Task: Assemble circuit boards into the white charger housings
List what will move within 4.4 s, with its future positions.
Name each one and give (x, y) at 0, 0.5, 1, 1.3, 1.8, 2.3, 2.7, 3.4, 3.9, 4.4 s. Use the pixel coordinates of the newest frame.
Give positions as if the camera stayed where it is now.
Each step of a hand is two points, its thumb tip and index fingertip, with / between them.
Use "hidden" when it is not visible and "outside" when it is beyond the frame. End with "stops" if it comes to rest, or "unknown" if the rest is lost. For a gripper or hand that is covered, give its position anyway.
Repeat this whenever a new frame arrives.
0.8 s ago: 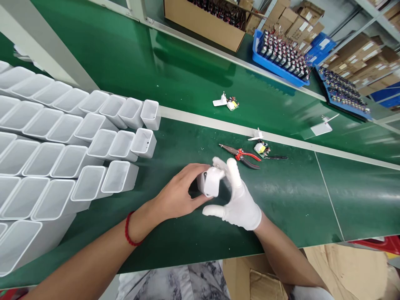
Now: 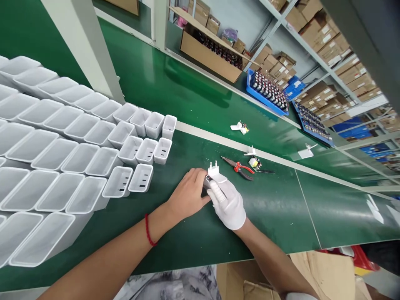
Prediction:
circuit board with white plug cap: (212, 176) (205, 179) (211, 181) (216, 174) (224, 176) (224, 172) (231, 171) (282, 122) (302, 123) (302, 123)
white charger housing: (209, 182) (215, 183) (214, 184) (217, 182) (222, 182) (221, 181) (225, 181) (274, 129) (301, 155) (301, 155)
circuit board with white plug cap: (242, 128) (242, 128) (242, 128) (242, 128) (242, 128) (242, 128) (242, 128) (242, 128) (301, 141) hidden
circuit board with white plug cap: hidden (192, 118) (192, 118) (192, 118) (192, 118) (192, 118) (192, 118) (192, 118) (192, 118) (205, 128)
left hand: (207, 192)/(211, 178) (205, 178)/(203, 162) (212, 185)/(214, 175) (211, 180)/(213, 175) (211, 181)/(212, 176) (212, 181)/(213, 177) (211, 182)/(213, 180) (214, 157)/(217, 148) (214, 126)/(217, 112) (230, 127)/(221, 116)
right hand: (212, 192)/(208, 179) (223, 188)/(219, 178) (224, 191)/(224, 179) (217, 181)/(215, 177) (232, 178)/(224, 170) (221, 184)/(215, 174) (212, 190)/(211, 175) (256, 131)/(257, 131) (289, 151)/(293, 143) unknown

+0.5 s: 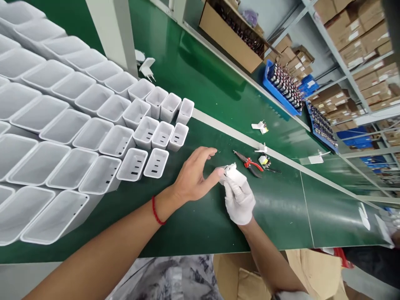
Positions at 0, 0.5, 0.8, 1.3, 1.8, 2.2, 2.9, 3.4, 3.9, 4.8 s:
circuit board with white plug cap: (230, 173) (240, 176) (246, 169) (255, 173) (253, 168) (259, 167) (303, 122) (323, 126) (323, 126) hidden
white charger housing: (230, 178) (230, 178) (233, 177) (239, 178) (237, 176) (241, 177) (295, 128) (317, 159) stops
circuit board with white plug cap: (261, 127) (261, 127) (261, 127) (261, 127) (261, 127) (261, 127) (261, 127) (311, 145) hidden hidden
circuit board with white plug cap: (141, 61) (141, 61) (141, 61) (141, 61) (141, 61) (141, 61) (141, 61) (141, 61) (225, 118) (371, 223)
left hand: (222, 171)/(219, 155) (224, 179)/(225, 169) (223, 174)/(225, 169) (223, 174)/(223, 170) (223, 175)/(224, 171) (222, 176)/(223, 174) (228, 150)/(231, 142) (226, 119)/(231, 104) (244, 122)/(236, 108) (236, 192)/(235, 182)
right hand: (234, 183)/(232, 172) (235, 186)/(236, 174) (229, 175)/(226, 171) (246, 174)/(236, 165) (233, 178)/(226, 168) (223, 184)/(222, 169) (269, 129)/(269, 129) (295, 153)/(300, 146) unknown

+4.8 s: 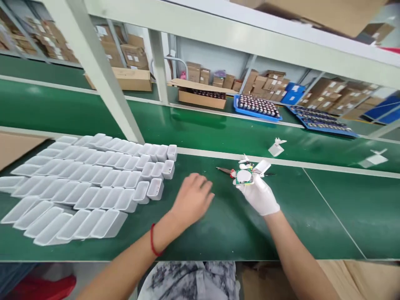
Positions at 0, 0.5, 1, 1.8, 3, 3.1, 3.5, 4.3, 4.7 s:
circuit board with white plug cap: (245, 176) (225, 179) (235, 180) (219, 197) (218, 204) (218, 204) (213, 200) (213, 198) (212, 196)
white charger housing: (168, 169) (170, 167) (205, 186) (209, 196) (209, 198) (209, 197) (209, 192) stops
left hand: (211, 194)/(211, 187) (173, 174)/(171, 175) (206, 194)/(206, 176) (208, 202)/(211, 185) (206, 204)/(211, 185) (207, 205)/(210, 184) (209, 201)/(208, 180) (209, 196)/(210, 177) (209, 198)/(208, 178)
right hand: (254, 172)/(243, 167) (232, 172)/(221, 170) (245, 168)/(231, 168) (216, 198)/(222, 170) unknown

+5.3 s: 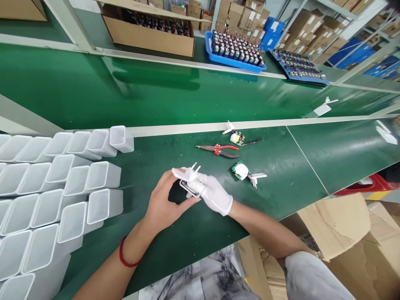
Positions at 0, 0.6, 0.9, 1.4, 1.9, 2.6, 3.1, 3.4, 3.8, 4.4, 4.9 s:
circuit board with white plug cap: (191, 182) (181, 186) (182, 186) (182, 187) (183, 184) (187, 184) (182, 187) (183, 187) (170, 180) hidden hidden
white charger housing: (190, 187) (192, 185) (196, 182) (198, 182) (202, 180) (200, 179) (189, 190) (191, 189) (182, 178) (216, 156) (209, 117)
red and black pliers: (218, 150) (214, 152) (214, 147) (215, 177) (214, 175) (236, 168) (229, 170) (227, 165) (209, 169) (206, 175) (206, 175)
left hand: (196, 195)/(187, 173) (181, 185)/(185, 177) (182, 188)/(185, 179) (181, 187)/(186, 180) (181, 184)/(188, 178) (183, 187)/(188, 174) (181, 187)/(183, 176) (184, 188)/(183, 176) (171, 179)/(168, 163) (155, 173)/(166, 163) (166, 182)/(174, 171)
right hand: (186, 181)/(176, 173) (214, 154)/(209, 144) (216, 150)/(213, 147) (220, 145)/(220, 148) (227, 147)/(220, 155) (252, 148)/(242, 154) (244, 145)/(234, 149) (234, 144)/(232, 144) (207, 156)/(211, 143) (192, 148)/(182, 150) (182, 115)/(186, 108)

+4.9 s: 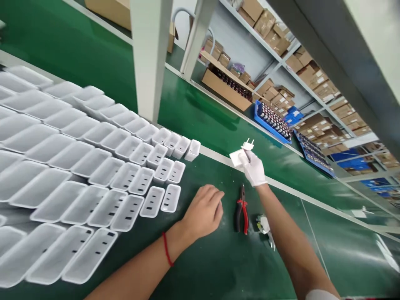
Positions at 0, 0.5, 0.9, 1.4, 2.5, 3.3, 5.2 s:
white charger housing: (238, 157) (325, 199) stops
circuit board with white plug cap: (264, 188) (264, 188) (264, 188) (264, 187) (244, 199) (239, 201) hidden
white charger housing: (193, 150) (193, 150) (193, 150) (204, 150) (218, 201) (216, 207) (217, 208)
left hand: (219, 202)/(226, 196) (213, 199)/(220, 190) (216, 183)/(214, 164) (208, 161)/(206, 154) (218, 214)/(219, 190) (220, 220)/(224, 196) (216, 216)/(218, 196)
right hand: (240, 154)/(240, 149) (252, 151)/(255, 147) (232, 205)/(242, 190) (262, 193)/(265, 179) (258, 214)/(256, 170) (246, 212)/(254, 174) unknown

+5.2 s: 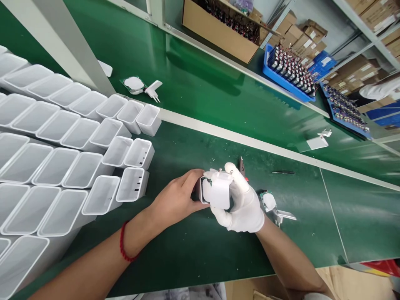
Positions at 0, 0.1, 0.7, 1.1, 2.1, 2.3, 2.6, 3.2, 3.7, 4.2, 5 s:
red and black pliers: (242, 169) (242, 169) (242, 169) (243, 185) (239, 197) (238, 198) (243, 203) (238, 202) (240, 206) (258, 201) hidden
circuit board with white plug cap: hidden (214, 190) (205, 182) (205, 179) (206, 184) (206, 184) (207, 186) (206, 185) (205, 184) (206, 185) hidden
white charger housing: (205, 190) (204, 190) (205, 189) (206, 188) (206, 193) (207, 193) (207, 195) (206, 194) (206, 193) (207, 193) (228, 182)
left hand: (204, 199)/(206, 177) (204, 199)/(205, 176) (212, 199)/(204, 175) (202, 182)/(204, 184) (203, 188)/(204, 193) (204, 189)/(206, 193) (204, 189)/(206, 193) (204, 187)/(204, 194) (204, 187)/(205, 193) (202, 189)/(205, 190) (188, 173)/(200, 169)

